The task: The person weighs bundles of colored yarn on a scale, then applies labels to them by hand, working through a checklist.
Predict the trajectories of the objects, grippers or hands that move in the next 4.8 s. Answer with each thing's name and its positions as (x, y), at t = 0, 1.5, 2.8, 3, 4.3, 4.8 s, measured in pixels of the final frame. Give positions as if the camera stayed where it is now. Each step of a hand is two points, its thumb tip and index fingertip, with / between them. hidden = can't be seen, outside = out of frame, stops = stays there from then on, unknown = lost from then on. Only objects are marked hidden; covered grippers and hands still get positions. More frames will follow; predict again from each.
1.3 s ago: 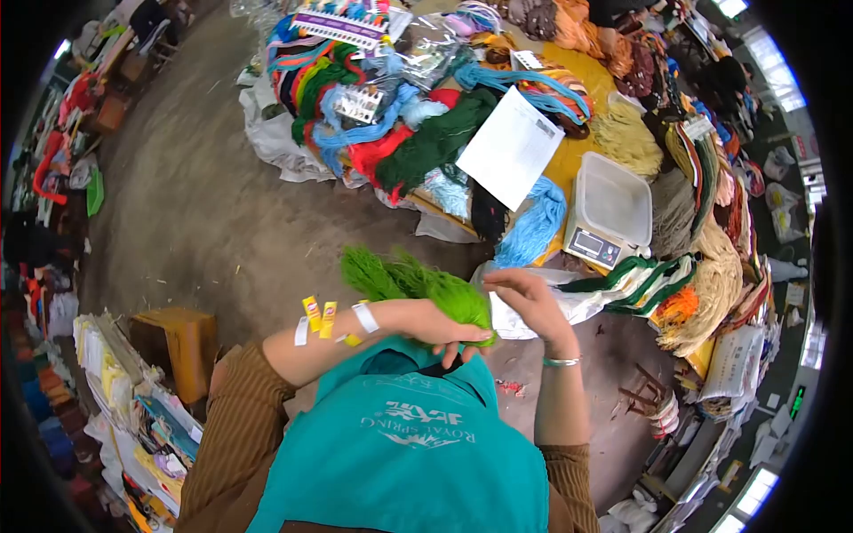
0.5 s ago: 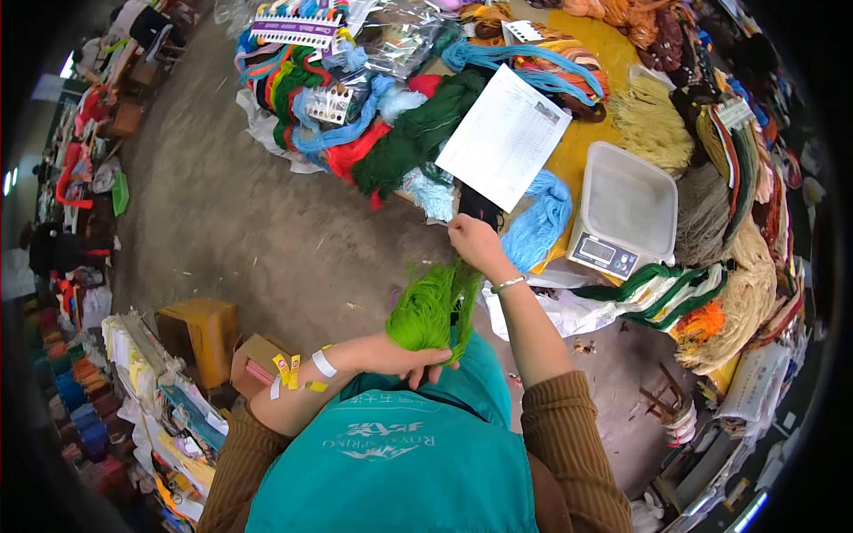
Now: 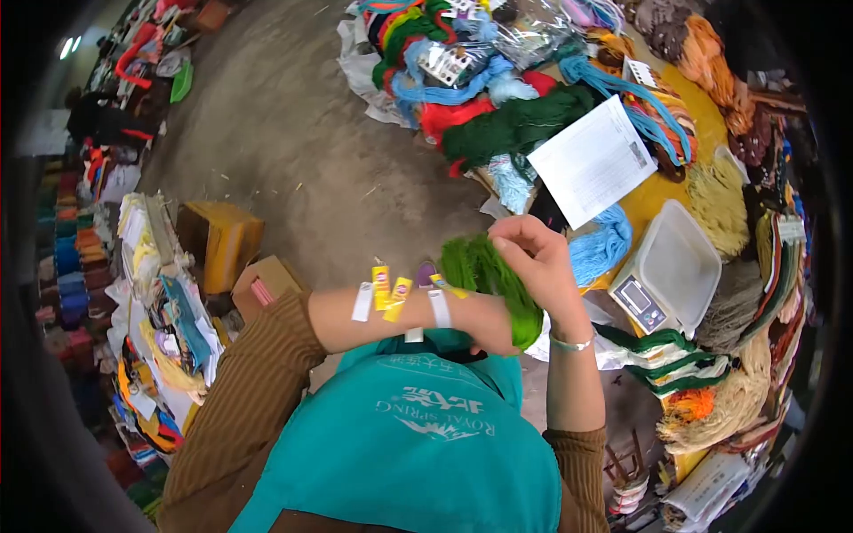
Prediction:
thick bright green yarn bundle: (496, 282) (525, 254) (487, 246) (496, 234) (509, 258) (530, 300)
thin bright green yarn bundle: hidden hidden (526, 287) (533, 274) (552, 302) (508, 324)
white label: (440, 308) (564, 275) (553, 263) (551, 270) (540, 306) (521, 333)
left hand: (517, 350)/(501, 349) (532, 297)/(530, 308) (538, 287)/(552, 270) (536, 280)/(540, 267) (542, 309)/(535, 318) (531, 343)/(533, 345)
right hand: (498, 245)/(496, 239) (562, 344)/(576, 320) (576, 278)/(573, 251) (569, 293)/(572, 250) (542, 324)/(575, 311) (533, 361)/(542, 356)

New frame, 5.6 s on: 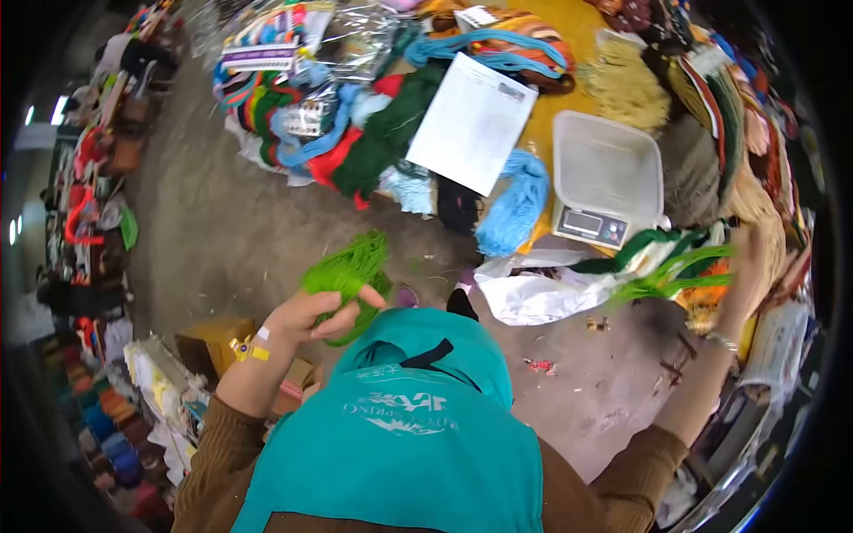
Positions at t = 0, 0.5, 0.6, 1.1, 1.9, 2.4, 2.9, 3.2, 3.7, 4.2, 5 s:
thick bright green yarn bundle: (346, 276) (360, 286) (368, 291) (346, 271) (401, 261) (473, 285) (544, 305) (585, 318) (629, 262) stops
thin bright green yarn bundle: (673, 274) (694, 269) stops
thick dark green yarn bundle: (386, 133) (386, 133) (386, 133) (386, 133) (386, 133) (386, 133) (386, 133) (386, 133) (386, 133) (386, 133) (347, 114)
left hand: (336, 294)/(379, 306) (314, 278)/(379, 305) (367, 304)/(406, 310) (397, 284)/(410, 194) (411, 292)/(425, 272) (467, 291)/(475, 278) (552, 319)/(565, 311) (559, 283)/(570, 258) (425, 249)/(424, 236) (400, 119)/(396, 100) (326, 89)/(329, 71)
right hand: (731, 242)/(742, 224) (343, 266)/(337, 243) (346, 267)/(344, 242) (435, 270)/(436, 249) (423, 289)/(446, 229) (511, 295)/(506, 297) (537, 320)/(552, 303) (619, 313)/(620, 302) (649, 245)/(665, 228) (586, 257)/(582, 257) (422, 190)/(423, 180)

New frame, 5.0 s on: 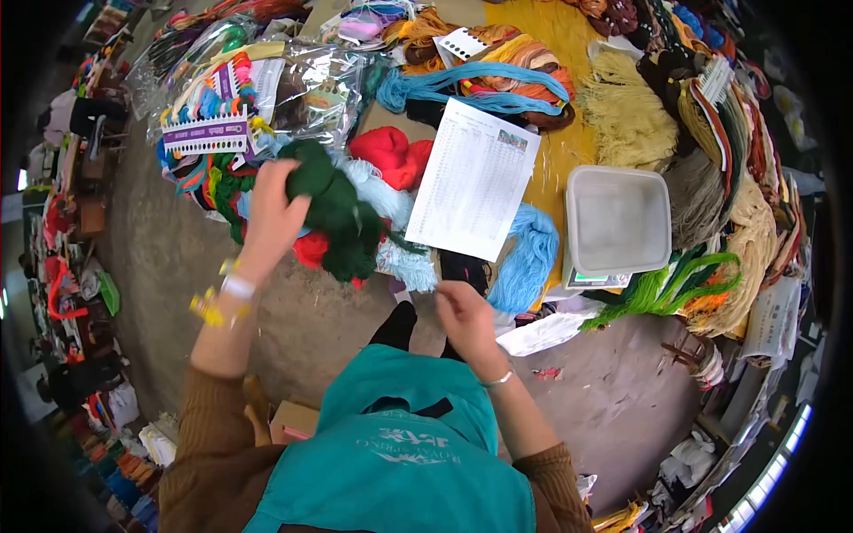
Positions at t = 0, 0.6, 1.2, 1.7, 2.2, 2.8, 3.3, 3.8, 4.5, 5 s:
thick dark green yarn bundle: (331, 207) (345, 438) (351, 480) (354, 455) (351, 460) (319, 488) (311, 473) (337, 456) (392, 431) (410, 430)
left hand: (303, 196)/(300, 170) (320, 437)/(317, 427) (301, 510)/(294, 480) (354, 481)/(347, 470) (352, 497)/(353, 479) (329, 531)/(357, 502) (349, 502)/(341, 475) (353, 489)/(356, 474) (381, 449)/(391, 445) (416, 452)/(419, 431)
right hand: (440, 301)/(439, 289) (383, 446)/(353, 433) (405, 461)/(382, 454) (386, 476)/(350, 440) (365, 492)/(353, 484) (368, 497)/(353, 483) (360, 482)/(347, 480) (384, 468)/(373, 463) (447, 439)/(423, 436) (442, 443)/(420, 425)

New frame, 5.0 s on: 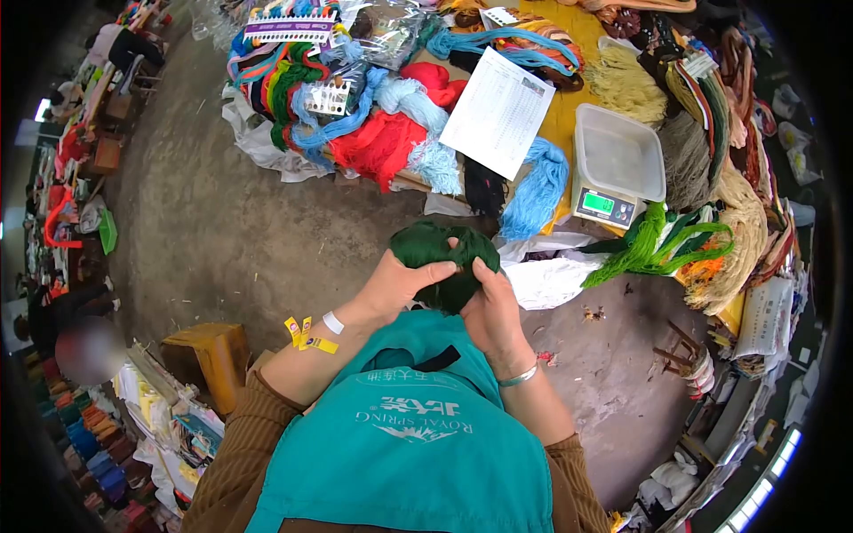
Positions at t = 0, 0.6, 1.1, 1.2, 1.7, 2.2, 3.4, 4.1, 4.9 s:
thick dark green yarn bundle: (443, 256) (444, 262) (436, 271) (437, 278) (263, 241) (237, 204) (409, 240) (415, 238) (443, 231)
thin dark green yarn bundle: hidden hidden hidden hidden (617, 376) (744, 357) (623, 153) (621, 159) (616, 155)
left hand: (450, 268)/(455, 245) (424, 245)/(425, 261) (271, 219)/(277, 225) (258, 216)/(264, 223) (168, 204)/(174, 213) (189, 196)/(193, 201) (362, 240)/(368, 256) (359, 234)/(397, 222) (396, 239)/(454, 221)
right hand: (479, 261)/(455, 245) (503, 268)/(495, 266) (634, 324)/(632, 326) (645, 339)/(642, 338) (706, 404)/(696, 407) (802, 355)/(796, 347) (640, 198)/(644, 191) (649, 224)/(655, 212) (629, 206)/(634, 198)

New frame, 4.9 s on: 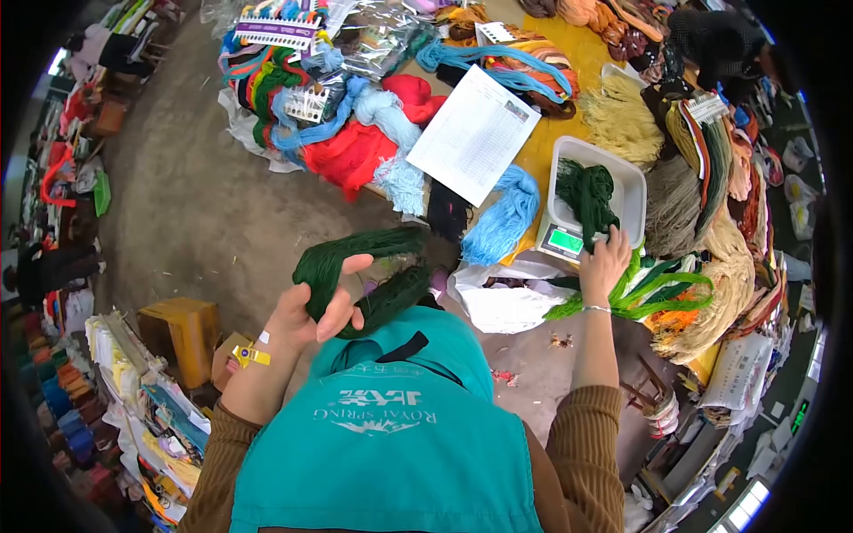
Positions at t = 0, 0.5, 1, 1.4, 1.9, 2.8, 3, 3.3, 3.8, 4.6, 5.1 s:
thick dark green yarn bundle: (349, 277) (249, 297) (258, 264) (273, 268) (276, 264) (151, 247) (193, 252) (309, 268) (399, 307) (386, 288) (378, 275)
thin dark green yarn bundle: (588, 197) (708, 329) (351, 310) (335, 300) (350, 294) (434, 280) (329, 280) (358, 291) hidden hidden hidden
yellow label: hidden hidden hidden hidden hidden hidden hidden (219, 319) (219, 319) (370, 290) (437, 327)
left hand: (300, 283)/(365, 266) (204, 308)/(283, 233) (310, 293)/(330, 272) (321, 291)/(329, 271) (318, 278)/(332, 275) (140, 233)/(168, 177) (262, 241)/(287, 254) (343, 283)/(335, 316) (422, 354)/(400, 357) unknown

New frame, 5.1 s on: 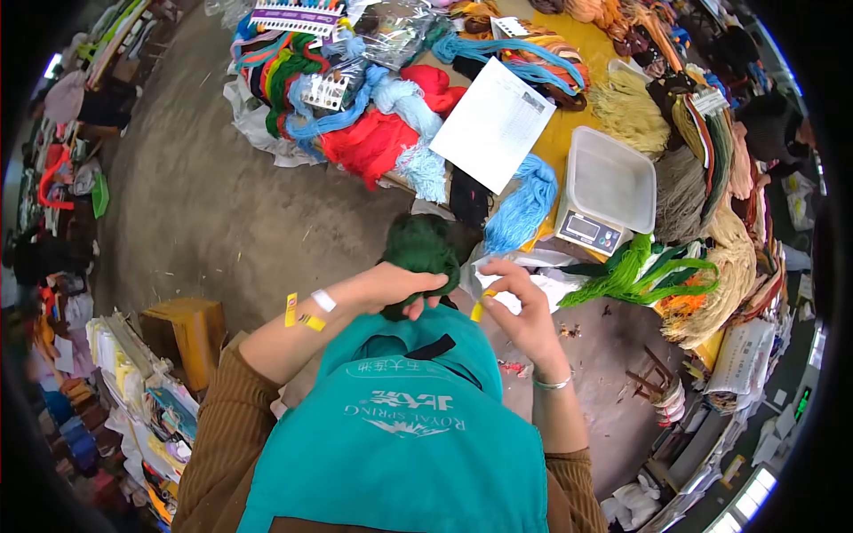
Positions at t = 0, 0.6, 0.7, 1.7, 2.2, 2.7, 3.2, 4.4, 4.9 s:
thick dark green yarn bundle: (420, 256) (406, 266) (407, 266) (428, 241) (435, 226) (453, 234) (458, 229) (466, 256) (343, 241)
thin dark green yarn bundle: hidden hidden hidden hidden (491, 239) (516, 256) (516, 254) (539, 306) (676, 329)
yellow label: (478, 308) (433, 301) (434, 300) (459, 255) (464, 244) (473, 271) (494, 250) (515, 343) hidden
left hand: (445, 281)/(441, 297) (431, 282)/(431, 285) (432, 283)/(433, 286) (467, 257)/(463, 257) (475, 247)/(472, 242) (481, 250)/(462, 262) (495, 242)/(487, 261) (454, 270)/(466, 274) (290, 226)/(292, 236)
right hand: (488, 303)/(492, 295) (446, 296)/(453, 286) (447, 296)/(453, 285) (470, 257)/(466, 231) (497, 240)/(479, 213) (488, 273)/(491, 263) (498, 255)/(511, 233) (539, 348)/(539, 339) (742, 334)/(737, 331)

